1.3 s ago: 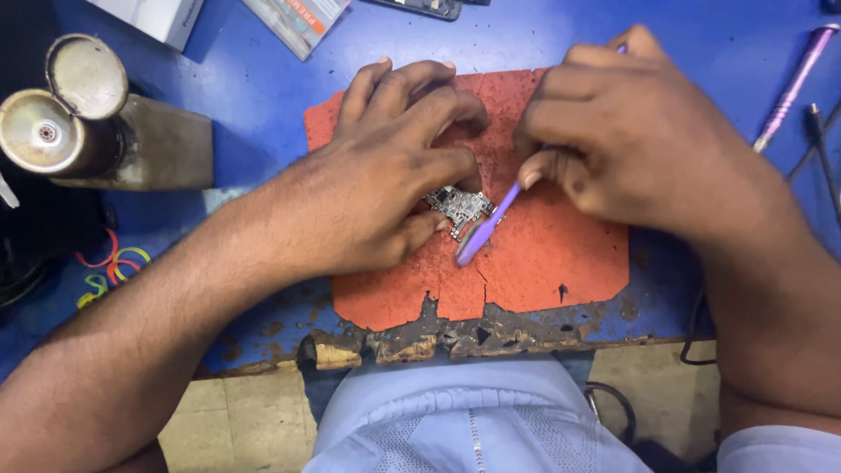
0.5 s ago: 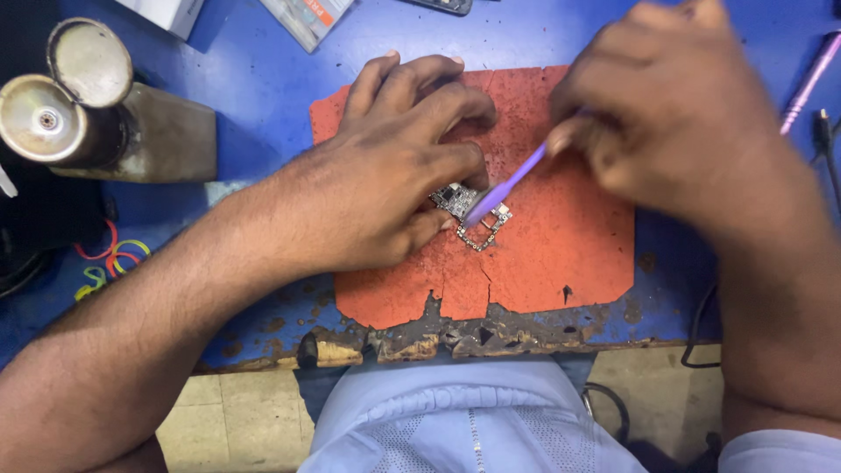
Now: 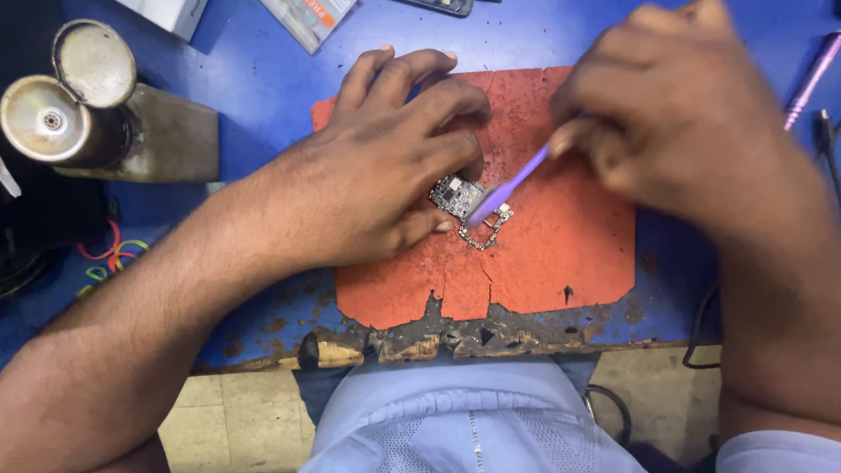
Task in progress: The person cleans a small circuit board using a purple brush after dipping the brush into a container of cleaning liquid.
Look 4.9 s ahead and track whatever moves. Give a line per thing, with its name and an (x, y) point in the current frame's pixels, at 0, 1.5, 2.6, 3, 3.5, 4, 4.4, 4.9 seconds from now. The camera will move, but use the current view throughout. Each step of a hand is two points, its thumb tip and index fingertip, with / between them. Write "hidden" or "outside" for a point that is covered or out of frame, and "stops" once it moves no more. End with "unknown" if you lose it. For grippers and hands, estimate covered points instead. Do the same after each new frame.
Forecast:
purple toothbrush: (526, 172) (514, 183) (520, 152) (504, 174) (522, 141) (490, 184) (513, 166) (519, 170)
left hand: (437, 232)/(469, 167) (432, 233)/(464, 168) (419, 225)/(457, 163) (420, 230)/(457, 166) (412, 187)/(451, 156) (413, 194)/(457, 152) (413, 191)/(450, 158) (413, 194)/(453, 160)
right hand: (562, 145)/(577, 120) (547, 147)/(562, 142) (551, 129)/(567, 106) (545, 145)/(551, 131) (544, 117)/(568, 106) (529, 158)/(530, 144) (544, 141)/(557, 130) (563, 135)/(564, 133)

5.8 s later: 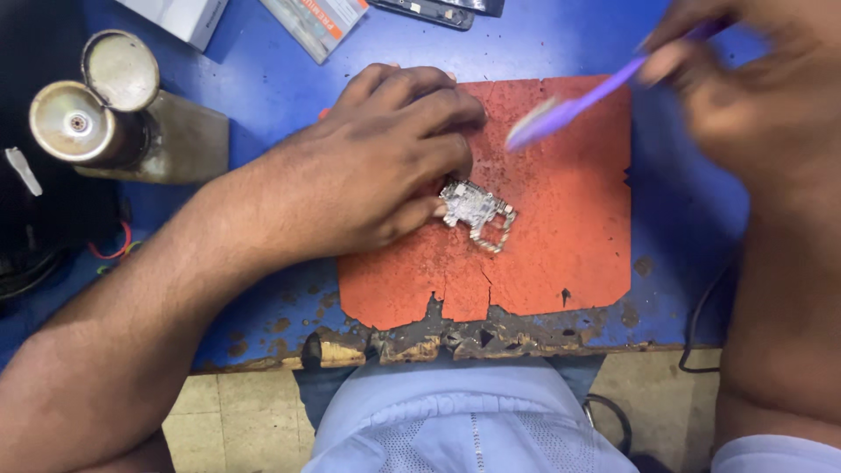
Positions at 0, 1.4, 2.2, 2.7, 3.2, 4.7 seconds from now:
purple toothbrush: (599, 93) (172, 69) (125, 94) (564, 133) (546, 157) (541, 138)
small circuit board: (476, 213) (483, 213) (470, 214) (469, 218) (485, 208) (465, 174)
left hand: (432, 201)/(453, 168) (465, 155)/(493, 131) (443, 157)/(463, 142) (453, 168)/(456, 165) (437, 214)/(458, 162) (424, 197)/(440, 154)
right hand: (608, 131)/(627, 114) (274, 60)/(267, 26) (229, 88)/(207, 40) (576, 98)/(597, 73) (580, 135)/(585, 113) (574, 121)/(579, 109)

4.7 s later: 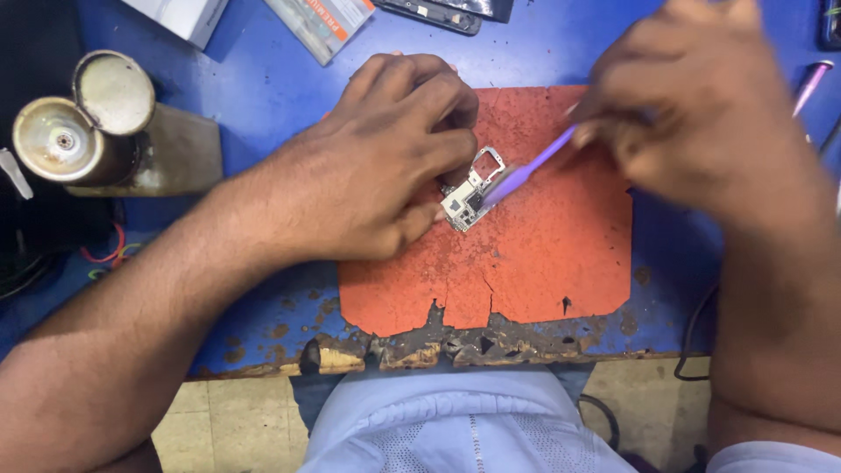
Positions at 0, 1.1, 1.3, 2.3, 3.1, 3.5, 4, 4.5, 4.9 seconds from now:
purple toothbrush: (547, 155) (520, 172) (510, 177) (527, 152) (524, 160) (513, 180) (554, 139) (536, 138) (527, 154)
left hand: (428, 213)/(446, 171) (428, 200)/(454, 171) (431, 199)/(455, 171) stops
right hand: (580, 139)/(586, 128) (566, 146)/(568, 146) (559, 151)/(557, 149) (576, 128)/(584, 129) (580, 134)/(577, 133) (565, 145)/(568, 140) (594, 128)/(592, 127) (582, 119)/(588, 121) (578, 122)/(587, 127)

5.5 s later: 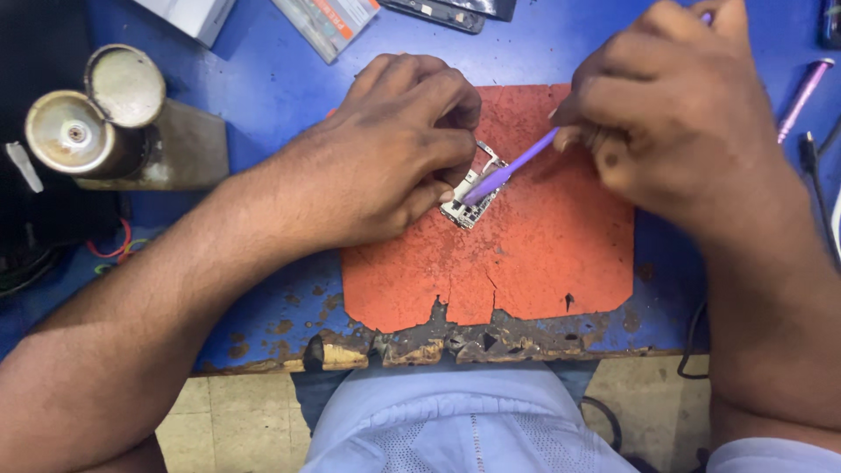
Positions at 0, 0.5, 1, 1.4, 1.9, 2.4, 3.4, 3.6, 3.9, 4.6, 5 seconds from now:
purple toothbrush: (528, 155) (540, 159) (545, 153) (539, 149) (526, 152) (513, 172) (538, 157) (524, 177) (524, 176) (531, 160) (543, 151)
right hand: (594, 118)/(589, 124) (592, 131)/(586, 132) (586, 134)/(587, 132) (582, 136)/(576, 134) (578, 127)/(586, 134) (574, 134)/(578, 136) (592, 131)/(581, 135) (591, 133)/(574, 142) (591, 137)/(573, 143) (586, 133)/(572, 136) (583, 132)/(576, 132)

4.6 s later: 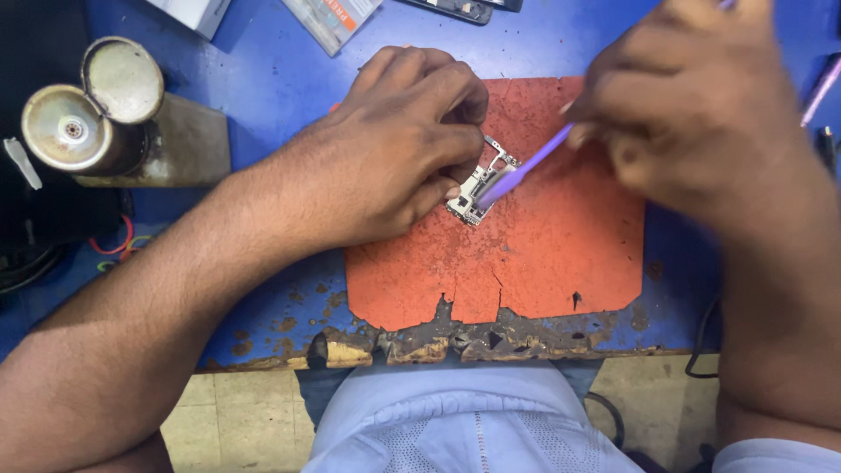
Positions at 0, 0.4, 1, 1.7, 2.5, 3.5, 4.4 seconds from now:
purple toothbrush: (543, 154) (555, 145) (566, 139) (551, 133) (530, 166) (524, 175) (530, 160)
right hand: (600, 126)/(586, 129) (597, 125)/(590, 125) (609, 119)/(600, 117) (597, 113)/(598, 112) (587, 131)/(583, 126) stops

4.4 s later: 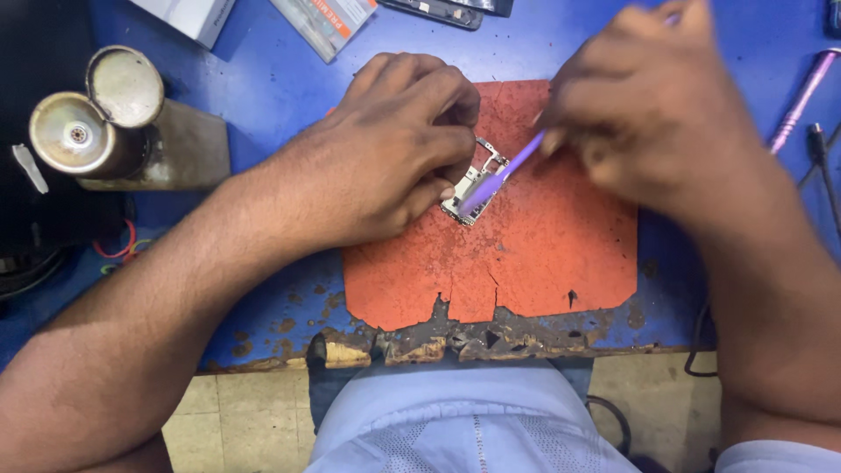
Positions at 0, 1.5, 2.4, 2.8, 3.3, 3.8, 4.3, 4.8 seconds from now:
purple toothbrush: (520, 159) (527, 155) (555, 148) (547, 127) (564, 134) (562, 135) (548, 125) (514, 167)
right hand: (573, 125)/(566, 121) (582, 123)/(577, 123) (612, 111)/(600, 111) (616, 102)/(602, 107) (619, 101)/(609, 98) (620, 102)/(613, 97) (586, 112)/(580, 107) (578, 128)/(564, 130)

